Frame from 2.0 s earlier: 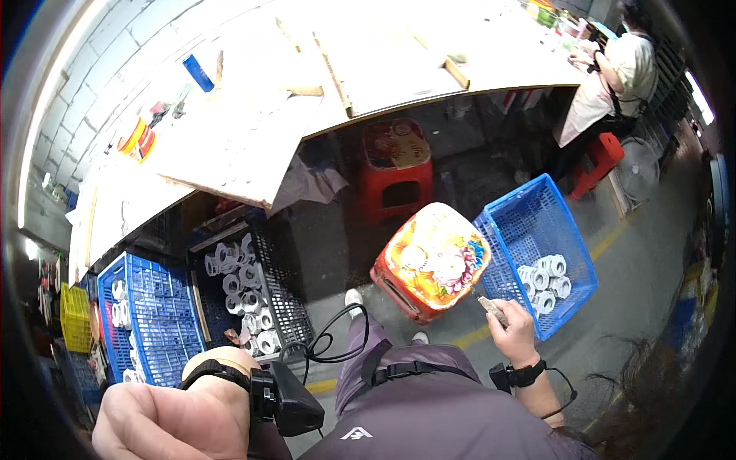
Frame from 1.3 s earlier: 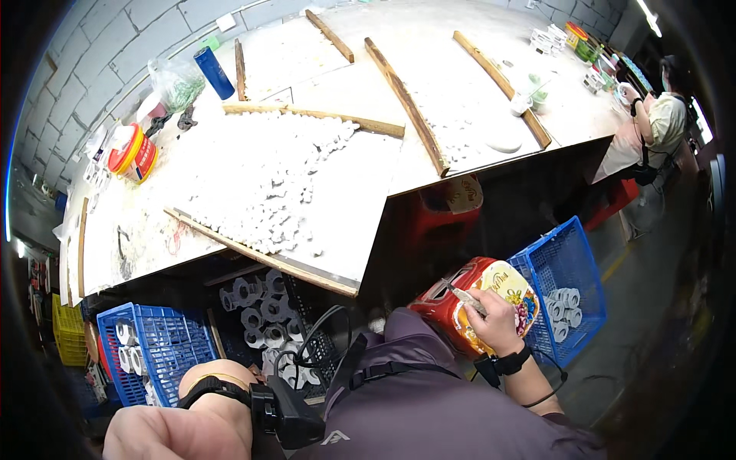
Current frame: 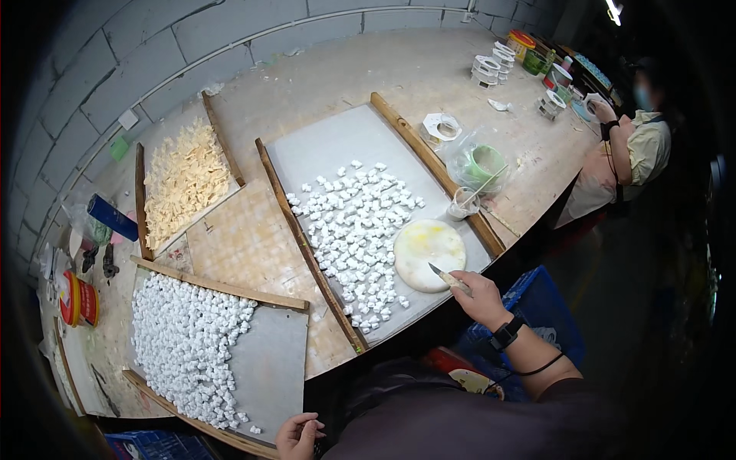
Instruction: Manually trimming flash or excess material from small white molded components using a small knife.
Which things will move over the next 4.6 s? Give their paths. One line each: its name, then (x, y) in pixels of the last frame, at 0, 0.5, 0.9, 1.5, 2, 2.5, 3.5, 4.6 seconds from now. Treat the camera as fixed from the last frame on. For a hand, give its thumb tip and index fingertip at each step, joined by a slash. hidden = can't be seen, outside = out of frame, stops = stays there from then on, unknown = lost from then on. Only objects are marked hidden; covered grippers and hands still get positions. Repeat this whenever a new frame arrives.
small knife with pale wrapped handle: (451, 279) (457, 290) (420, 281) (408, 295) (428, 324) (453, 334) (442, 346) (444, 336)
small white molded component: (403, 301) (403, 301) (403, 301) (405, 302) (421, 347) (438, 361) stops
left hand: (313, 422)/(316, 414) (337, 378)/(340, 372) (374, 351)/(375, 340) (382, 354)/(381, 345) (427, 358)/(416, 339) (444, 366)/(434, 356) (436, 364)/(434, 354) (437, 365)/(432, 356)
right hand: (454, 288)/(453, 274) (460, 302)/(459, 284) (425, 295)/(423, 280) (409, 313)/(413, 297) (429, 346)/(419, 348) (451, 356)/(442, 357) (442, 361)/(436, 350) (441, 352)/(437, 354)

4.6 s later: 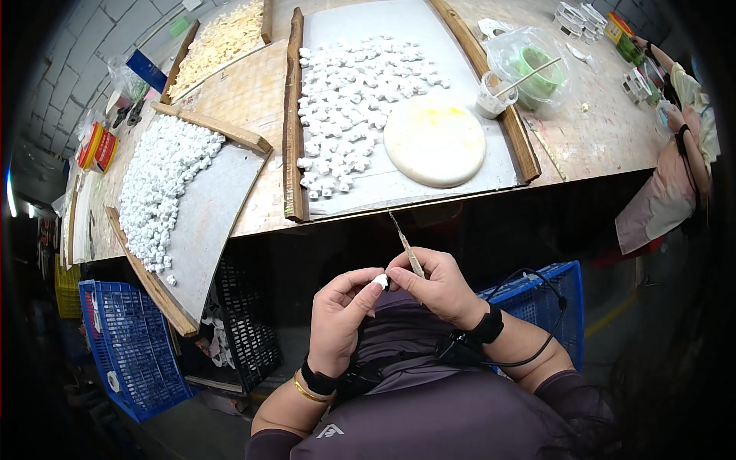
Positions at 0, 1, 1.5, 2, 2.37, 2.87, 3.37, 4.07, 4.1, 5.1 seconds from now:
small knife with pale wrapped handle: (409, 251) (408, 254) (412, 250) (410, 258) (412, 255) (397, 255) (414, 224) (420, 223) (426, 222) (467, 241)
small white molded component: (381, 281) (381, 279) (378, 277) (374, 273) (373, 271) (373, 272) (359, 262) hidden hidden (298, 216)
left hand: (378, 287)/(381, 272) (380, 285)/(382, 269) (378, 284)/(379, 265) (368, 278)/(374, 263) (366, 274)/(373, 261) (374, 278)/(372, 263) (351, 262)/(361, 252) (321, 264)/(335, 250) (320, 264)/(334, 250) (281, 223)/(295, 207)
right hand: (393, 271)/(390, 275) (395, 271)/(394, 277) (396, 269)/(395, 273) (397, 276)/(400, 274) (398, 274)/(401, 270) (389, 270)/(392, 262) (426, 241)/(411, 233) (424, 246)/(421, 214) (425, 242)/(425, 207) (463, 262)/(464, 239)

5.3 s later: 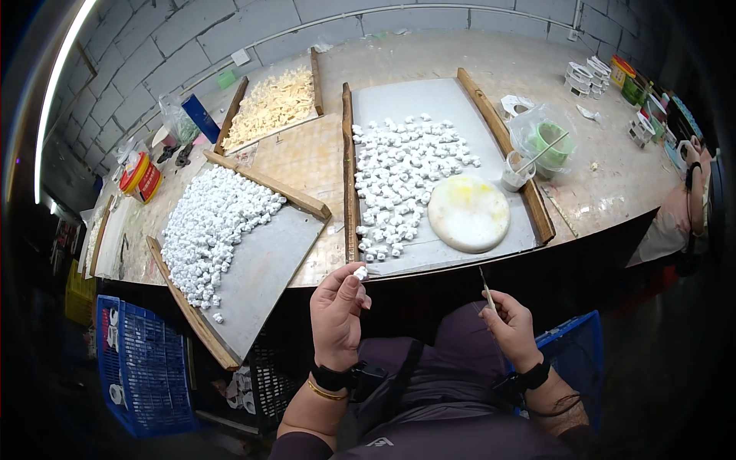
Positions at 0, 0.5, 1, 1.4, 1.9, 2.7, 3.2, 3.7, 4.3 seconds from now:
small knife with pale wrapped handle: (488, 294) (473, 290) (448, 294) (434, 311) (430, 317) (428, 322) (424, 327) (418, 328) (417, 328)
small white molded component: (360, 274) (370, 276) (377, 289) (400, 317) (390, 323) stops
left hand: (351, 278)/(359, 265) (370, 281)/(366, 266) (373, 292)/(375, 280) (398, 320)/(397, 308) (390, 327)/(388, 315) (393, 330)/(388, 316) stops
right hand: (485, 313)/(485, 295) (474, 306)/(469, 292) (455, 306)/(446, 285) (446, 322)/(435, 301) (442, 326)/(432, 309) (441, 331)/(431, 314) (438, 335)/(427, 315) stops

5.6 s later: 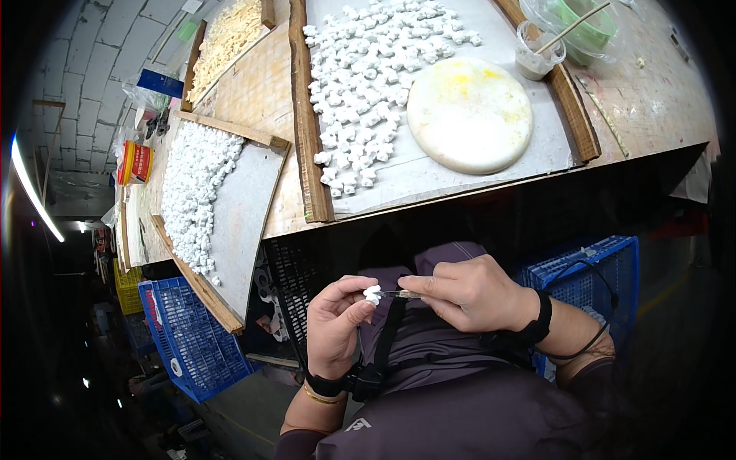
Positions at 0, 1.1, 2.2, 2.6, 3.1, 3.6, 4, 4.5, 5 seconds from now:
small knife with pale wrapped handle: (405, 294) (520, 197) (515, 173) (532, 208) (524, 201) (536, 209) (521, 227) (476, 241) (449, 248)
small white molded component: (373, 294) (384, 273) (383, 268) (382, 272) (385, 272) (374, 247) (388, 168) (397, 166) (397, 166)
left hand: (373, 305)/(368, 279) (378, 279)/(380, 261) (376, 273)/(379, 256) (376, 275)/(379, 261) (375, 276)/(380, 262) (374, 254)/(373, 236) (393, 179)/(386, 160) (440, 251)/(444, 235) (440, 235)/(447, 232)
right hand: (429, 299)/(411, 283) (520, 217)/(520, 176) (523, 208)/(520, 175) (530, 226)/(531, 190) (520, 225)/(522, 182) (526, 225)/(537, 181) (514, 245)/(525, 206) (468, 265)/(482, 254) (486, 274)/(494, 262)

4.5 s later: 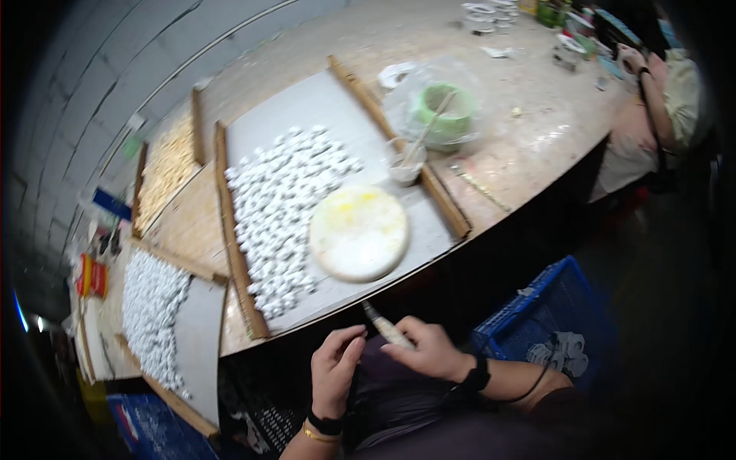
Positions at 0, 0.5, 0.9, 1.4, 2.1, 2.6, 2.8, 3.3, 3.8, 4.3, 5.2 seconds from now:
small knife with pale wrapped handle: (388, 328) (363, 339) (373, 328) (381, 319) (388, 311) (390, 306) (390, 307) (388, 307) (388, 306) (390, 308) hidden
slim knife with stained handle: (481, 189) (481, 189) (478, 184) (480, 167) (390, 283) (389, 277) (387, 273) (388, 278) (385, 281) (383, 273) (387, 281)
left hand: (359, 343)/(361, 330) (353, 332)/(359, 328) (370, 312)/(380, 309) (383, 305)/(388, 296) (385, 294)/(398, 289) stops
right hand: (385, 348)/(396, 336) (398, 351)/(402, 340) (491, 198)/(490, 185) (490, 174)/(493, 172) (433, 293)/(404, 282) (426, 293)/(401, 275) (424, 287)/(396, 273) (426, 294)/(399, 277) (419, 296)/(395, 281) (416, 287)/(395, 272) (423, 297)/(401, 280)

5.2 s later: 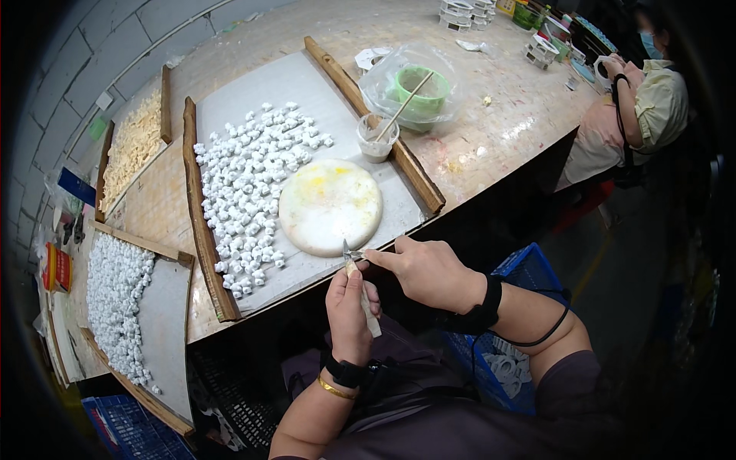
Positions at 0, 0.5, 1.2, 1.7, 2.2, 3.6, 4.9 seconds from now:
small knife with pale wrapped handle: hidden hidden (359, 287) (356, 291) (353, 287) (357, 289) (341, 265)
slim knife with stained handle: (360, 255) (356, 248) (358, 254) (358, 251) (359, 247) (353, 247) (354, 236)

